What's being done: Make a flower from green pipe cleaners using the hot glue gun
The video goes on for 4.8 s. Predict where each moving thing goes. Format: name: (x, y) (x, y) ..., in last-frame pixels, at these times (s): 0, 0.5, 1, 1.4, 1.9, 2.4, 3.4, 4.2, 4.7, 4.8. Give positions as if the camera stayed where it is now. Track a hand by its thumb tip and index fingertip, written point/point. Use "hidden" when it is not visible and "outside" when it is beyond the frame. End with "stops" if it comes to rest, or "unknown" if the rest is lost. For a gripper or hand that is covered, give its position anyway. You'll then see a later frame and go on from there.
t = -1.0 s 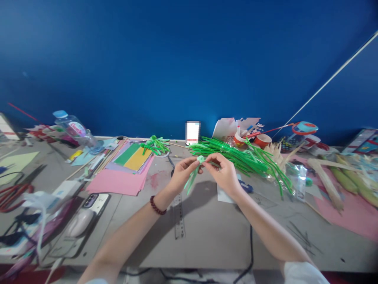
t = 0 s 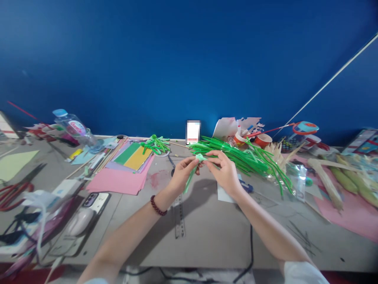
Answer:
left hand: (200, 160)/(202, 162) (202, 162)/(203, 164) (201, 162)/(196, 154) (201, 162)/(196, 159) stops

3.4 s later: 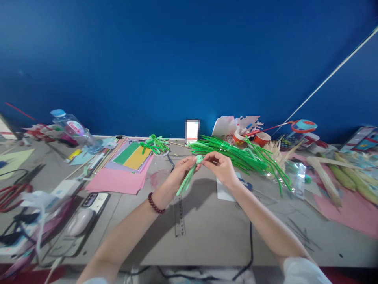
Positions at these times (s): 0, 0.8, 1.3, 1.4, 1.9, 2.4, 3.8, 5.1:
left hand: (198, 158)/(198, 162) (199, 160)/(195, 160) (199, 160)/(196, 160) (199, 160)/(196, 160) (200, 162)/(196, 153) (200, 162)/(196, 155) (195, 156)/(198, 161) (199, 159)/(201, 159)

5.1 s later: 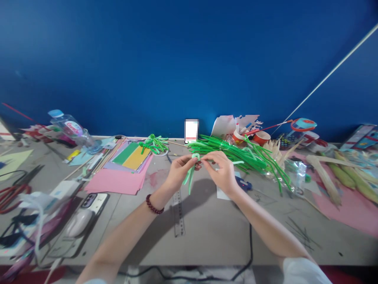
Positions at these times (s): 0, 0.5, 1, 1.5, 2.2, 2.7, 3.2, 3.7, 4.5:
left hand: (198, 159)/(200, 159) (198, 163)/(197, 157) (199, 163)/(197, 158) (197, 159)/(199, 162) (197, 157)/(199, 163) (198, 157)/(200, 163) (198, 159)/(200, 168) (200, 160)/(201, 170) (198, 159)/(200, 165)
right hand: (204, 161)/(201, 161) (202, 162)/(202, 160) (203, 163)/(201, 162) (205, 162)/(200, 161) (205, 160)/(201, 161) (205, 160)/(201, 161) (202, 163)/(195, 156) (202, 161)/(197, 157) (207, 157)/(211, 155)

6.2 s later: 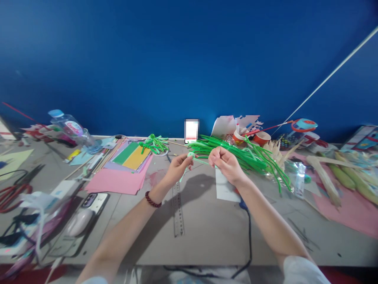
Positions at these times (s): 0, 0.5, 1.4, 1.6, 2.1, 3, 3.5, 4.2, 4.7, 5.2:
light green pipe cleaner flower bud with stems: (191, 157) (192, 157) (192, 157) (192, 157) (192, 157) (195, 159) (198, 164) (198, 170) (201, 162) (201, 163)
left hand: (194, 156)/(198, 158) (194, 156)/(198, 158) (194, 156)/(198, 159) (194, 156)/(199, 159) (194, 156)/(198, 159) (197, 159)/(197, 168) (198, 160)/(201, 172) (195, 159)/(205, 174) (201, 164)/(200, 160) (202, 165)/(199, 161)
right hand: (213, 157)/(218, 159) (215, 158)/(219, 160) (216, 161)/(219, 162) (217, 163)/(219, 163) (216, 161)/(217, 162) (200, 165)/(200, 160) (200, 165)/(200, 161) (200, 170)/(195, 165) (202, 162)/(201, 162) (202, 164)/(202, 164)

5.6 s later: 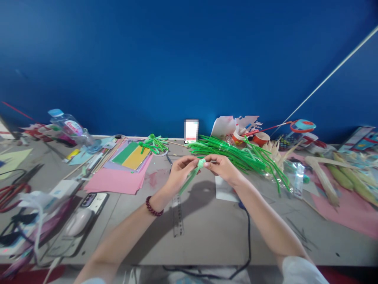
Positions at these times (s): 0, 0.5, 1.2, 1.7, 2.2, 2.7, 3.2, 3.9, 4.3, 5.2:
right hand: (202, 163)/(202, 165) (200, 163)/(203, 166) (203, 162)/(202, 157) (201, 167)/(196, 161) (201, 166)/(196, 163) (201, 165)/(195, 162) (203, 164)/(196, 159) (202, 164)/(195, 157) (203, 159)/(199, 157) (203, 160)/(200, 159)

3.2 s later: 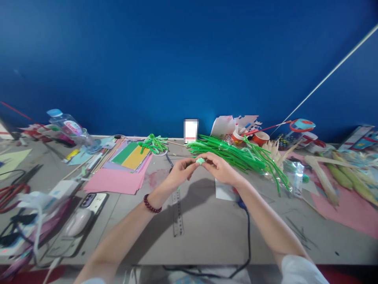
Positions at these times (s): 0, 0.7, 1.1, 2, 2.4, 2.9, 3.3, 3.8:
left hand: (202, 163)/(200, 168) (200, 163)/(200, 165) (200, 165)/(201, 163) (198, 162)/(199, 161) (195, 158)/(196, 167) (194, 158)/(195, 167) (198, 158)/(197, 168) (199, 160)/(197, 171)

